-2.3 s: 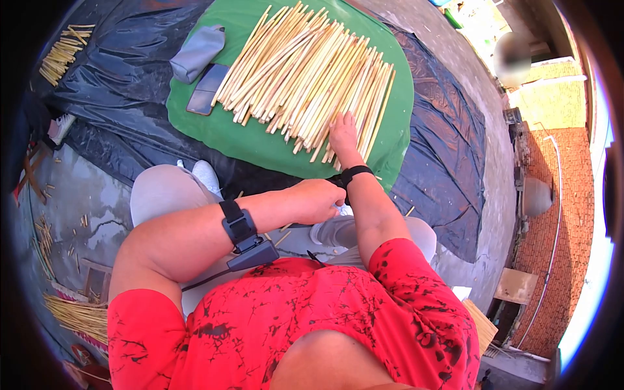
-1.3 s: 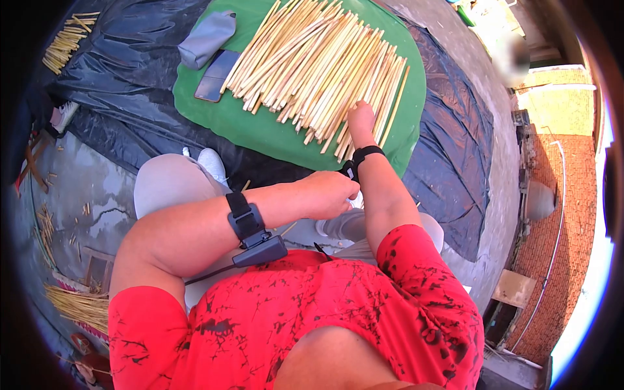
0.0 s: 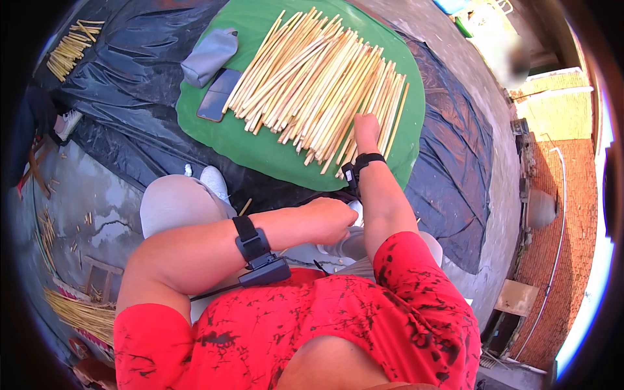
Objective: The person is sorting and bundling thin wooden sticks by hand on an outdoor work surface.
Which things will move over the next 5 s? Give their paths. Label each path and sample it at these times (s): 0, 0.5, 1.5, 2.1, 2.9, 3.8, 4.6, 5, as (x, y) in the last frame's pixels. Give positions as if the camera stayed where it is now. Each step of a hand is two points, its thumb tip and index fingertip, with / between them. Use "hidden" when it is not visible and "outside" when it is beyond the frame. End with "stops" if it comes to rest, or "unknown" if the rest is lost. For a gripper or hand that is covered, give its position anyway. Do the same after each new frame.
left hand: (344, 235)/(344, 224) (346, 238)/(345, 226) (341, 239)/(338, 227) (336, 239)/(336, 229) (334, 239)/(332, 227) (333, 240)/(332, 227) stops
right hand: (358, 115)/(361, 119) (366, 138)/(370, 142) (367, 130)/(372, 134) (347, 125)/(345, 130) (351, 119)/(349, 123) (354, 118)/(358, 122) (348, 122)/(352, 121) (343, 119)/(349, 119)

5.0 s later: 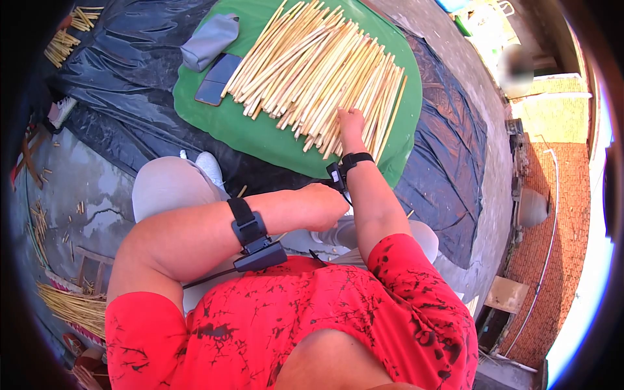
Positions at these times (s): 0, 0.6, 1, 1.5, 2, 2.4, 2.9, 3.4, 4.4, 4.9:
bundle of wooden sticks: hidden hidden hidden (357, 116) (280, 84) (261, 66) (278, 55) (283, 59) (280, 70) (260, 69)
left hand: (328, 226)/(327, 212) (329, 225)/(327, 212) (330, 226)/(329, 212) (346, 192)/(347, 175) (309, 44)/(317, 56) (288, 25)/(298, 43) (311, 37)/(315, 63) (315, 42)/(318, 66) (305, 48)/(314, 57) (270, 38)/(282, 41)
right hand: (341, 108)/(347, 108) (340, 107)/(352, 107) (339, 105)/(346, 107) (354, 108)/(351, 110) (270, 122)/(272, 125) (298, 124)/(275, 133) (325, 106)/(331, 114) (332, 116)/(331, 124) (348, 108)/(343, 111) (293, 121)/(278, 126)

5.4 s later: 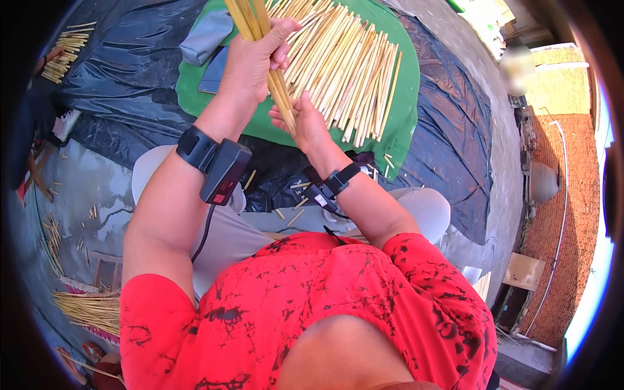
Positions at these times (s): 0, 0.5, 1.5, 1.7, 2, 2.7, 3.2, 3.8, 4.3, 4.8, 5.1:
bundle of wooden sticks: (263, 47) (272, 35) (254, 51) (257, 53) (265, 48) (262, 50) (262, 40) (267, 44) stops
left hand: (290, 17)/(296, 28) (298, 18)/(308, 27) (256, 15)/(265, 20) (253, 11)/(267, 13) (275, 17)/(282, 19) (288, 10)/(282, 25) (299, 14)/(288, 23) stops
right hand: (308, 89)/(283, 98) (325, 93)/(334, 95) (285, 106)/(291, 100) (292, 104)/(294, 97) (319, 87)/(286, 95) (298, 87)/(282, 95) (303, 88)/(316, 76) (315, 87)/(327, 75) (322, 74)/(335, 64) stops

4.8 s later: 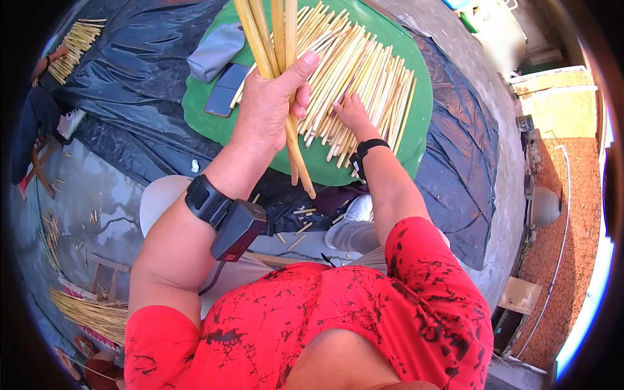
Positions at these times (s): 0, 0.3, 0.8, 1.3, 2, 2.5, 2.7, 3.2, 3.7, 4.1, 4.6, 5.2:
bundle of wooden sticks: (282, 86) (282, 87) (278, 90) (284, 92) (285, 94) (288, 93) (284, 90) (266, 82) (272, 85) (271, 100) (272, 92) (278, 94)
thin wooden stick: hidden hidden hidden hidden hidden (385, 88) (383, 72) (280, 64) hidden hidden hidden hidden
left hand: (314, 53)/(308, 65) (315, 52)/(307, 65) (311, 57)/(303, 69) (318, 66)/(310, 77) (319, 71)/(313, 80) (320, 67)/(314, 78) (313, 65)/(309, 70) (292, 66)/(291, 63) (312, 79)/(300, 79) (294, 64)/(288, 66) (302, 70)/(291, 67) (318, 77)/(303, 74)
right hand: (334, 100)/(346, 92) (335, 101)/(347, 92) (348, 105)/(352, 102) (349, 102)/(354, 107) (346, 100)/(352, 106) (373, 103)/(375, 107) (365, 99)/(367, 100) (297, 118)/(291, 111) (262, 150)/(270, 129) (283, 141)/(264, 130) (307, 114)/(281, 114) (305, 117)/(285, 123)

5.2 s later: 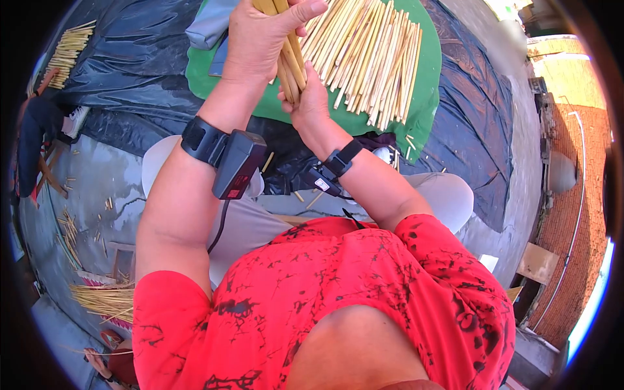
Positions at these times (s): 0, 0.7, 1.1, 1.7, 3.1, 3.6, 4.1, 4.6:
bundle of wooden sticks: (281, 34) outside (249, 3) hidden (261, 12) (261, 14) stops
left hand: (318, 3)/(303, 4) outside outside unknown
right hand: (312, 60)/(292, 69) (317, 59)/(308, 67) (327, 57)/(333, 46) (341, 55)/(351, 51) (332, 48)/(340, 52) (338, 49)/(345, 54) (332, 45)/(344, 51) (341, 57)/(341, 62)

